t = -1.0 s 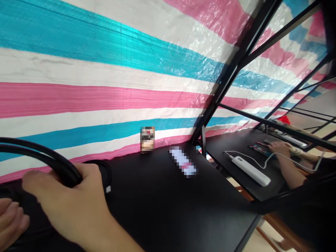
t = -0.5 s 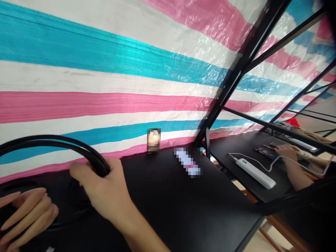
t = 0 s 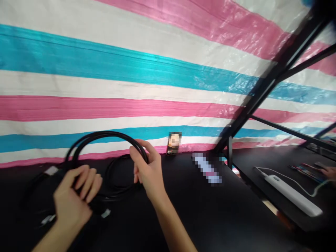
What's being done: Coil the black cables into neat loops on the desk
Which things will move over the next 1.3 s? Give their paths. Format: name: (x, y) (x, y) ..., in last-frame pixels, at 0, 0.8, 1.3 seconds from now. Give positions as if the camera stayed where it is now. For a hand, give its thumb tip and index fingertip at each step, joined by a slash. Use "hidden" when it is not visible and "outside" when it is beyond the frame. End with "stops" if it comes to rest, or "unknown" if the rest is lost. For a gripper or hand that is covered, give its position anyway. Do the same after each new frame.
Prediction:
black HDMI cable: (105, 162) (132, 161) (126, 160)
left hand: (87, 167)/(73, 190) (118, 166)/(124, 170) (110, 162)/(103, 189)
right hand: (129, 147)/(129, 143) (163, 135)/(164, 160) (155, 133)/(158, 156)

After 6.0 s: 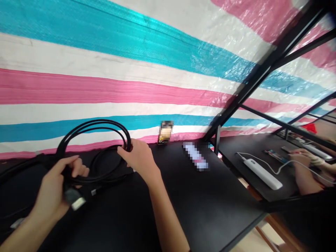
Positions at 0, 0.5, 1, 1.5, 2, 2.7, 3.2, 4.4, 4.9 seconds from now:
black HDMI cable: (93, 153) (113, 157) (110, 163) (110, 163) (110, 167) stops
black HDMI cable: (21, 189) (21, 189) (21, 189) (21, 189) (32, 187) (11, 188) outside (33, 134) (22, 126)
left hand: (84, 158)/(72, 178) (118, 168)/(125, 170) (117, 169)/(121, 182) (122, 176)/(112, 219) (21, 175)/(4, 178) (16, 158)/(13, 166) unknown
right hand: (120, 148)/(125, 152) (129, 146)/(128, 140) (127, 150)/(124, 142) (125, 150)/(124, 142) (125, 140)/(124, 137) (117, 143)/(117, 140) (79, 163)/(88, 134) (147, 120)/(141, 121) (162, 118)/(154, 120)

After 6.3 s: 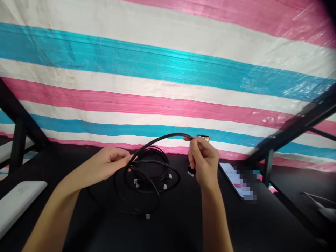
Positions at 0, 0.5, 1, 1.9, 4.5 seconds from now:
black HDMI cable: (144, 172) (143, 165) (148, 171) (135, 143) (170, 181)
right hand: (192, 140)/(183, 140) (169, 150)/(160, 155) (167, 158)/(162, 160) (212, 139)/(210, 151) (247, 208)/(220, 210)

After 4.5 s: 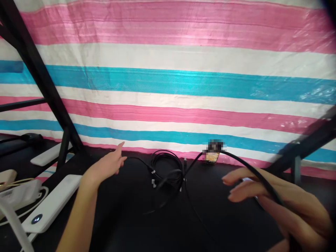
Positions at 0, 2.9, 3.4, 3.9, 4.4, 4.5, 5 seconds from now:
black HDMI cable: (186, 175) outside (218, 187) (209, 174) (229, 210) (203, 194) (182, 193)
left hand: (130, 154)/(126, 142) (151, 198)/(138, 162) (168, 162)/(169, 157) (161, 201)/(173, 179) (183, 195)/(191, 184) (187, 202)/(192, 191) (160, 194)/(156, 200)

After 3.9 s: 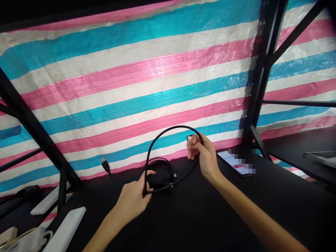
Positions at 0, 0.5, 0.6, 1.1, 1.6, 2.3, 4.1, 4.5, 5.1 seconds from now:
black HDMI cable: (171, 158) (182, 175) (168, 172) (156, 178) (141, 193) (134, 196) (179, 156) (163, 184) (169, 206)
left hand: (148, 193)/(154, 174) (152, 176)/(159, 169) (153, 179)/(160, 172) (143, 186)/(143, 193) (133, 185)/(134, 179) (129, 202)/(108, 213) (93, 201)/(103, 207) (69, 197)/(80, 197) (135, 171)/(139, 177)
right hand: (193, 144)/(194, 143) (160, 185)/(152, 162) (159, 182)/(153, 165) (161, 167)/(153, 157) (150, 198)/(141, 190) (162, 194)/(158, 194) unknown

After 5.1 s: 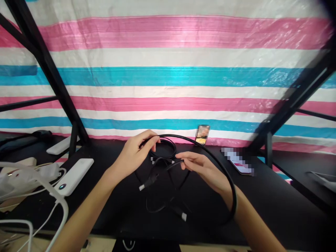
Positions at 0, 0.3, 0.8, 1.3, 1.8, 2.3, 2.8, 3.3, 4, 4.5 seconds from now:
black HDMI cable: (184, 175) (177, 178) (176, 173) (170, 177) (167, 185) (188, 162) (170, 175) (183, 201) (184, 198) (167, 178)
left hand: (158, 137)/(159, 145) (151, 145)/(153, 150) (154, 165)/(156, 160) (157, 169)/(160, 168) (162, 168)/(161, 175) (174, 190)/(165, 174) (151, 167)/(147, 180) (173, 180)/(166, 188) (175, 203)/(169, 202) (147, 174)/(135, 190)
right hand: (184, 157)/(175, 156) (207, 146)/(180, 153) (199, 146)/(191, 152) (188, 147)/(182, 152) (171, 171)/(176, 169) (217, 168)/(225, 186) (189, 177)/(187, 183) (205, 198)/(188, 182) (189, 190)/(192, 206) (189, 181)/(195, 199)

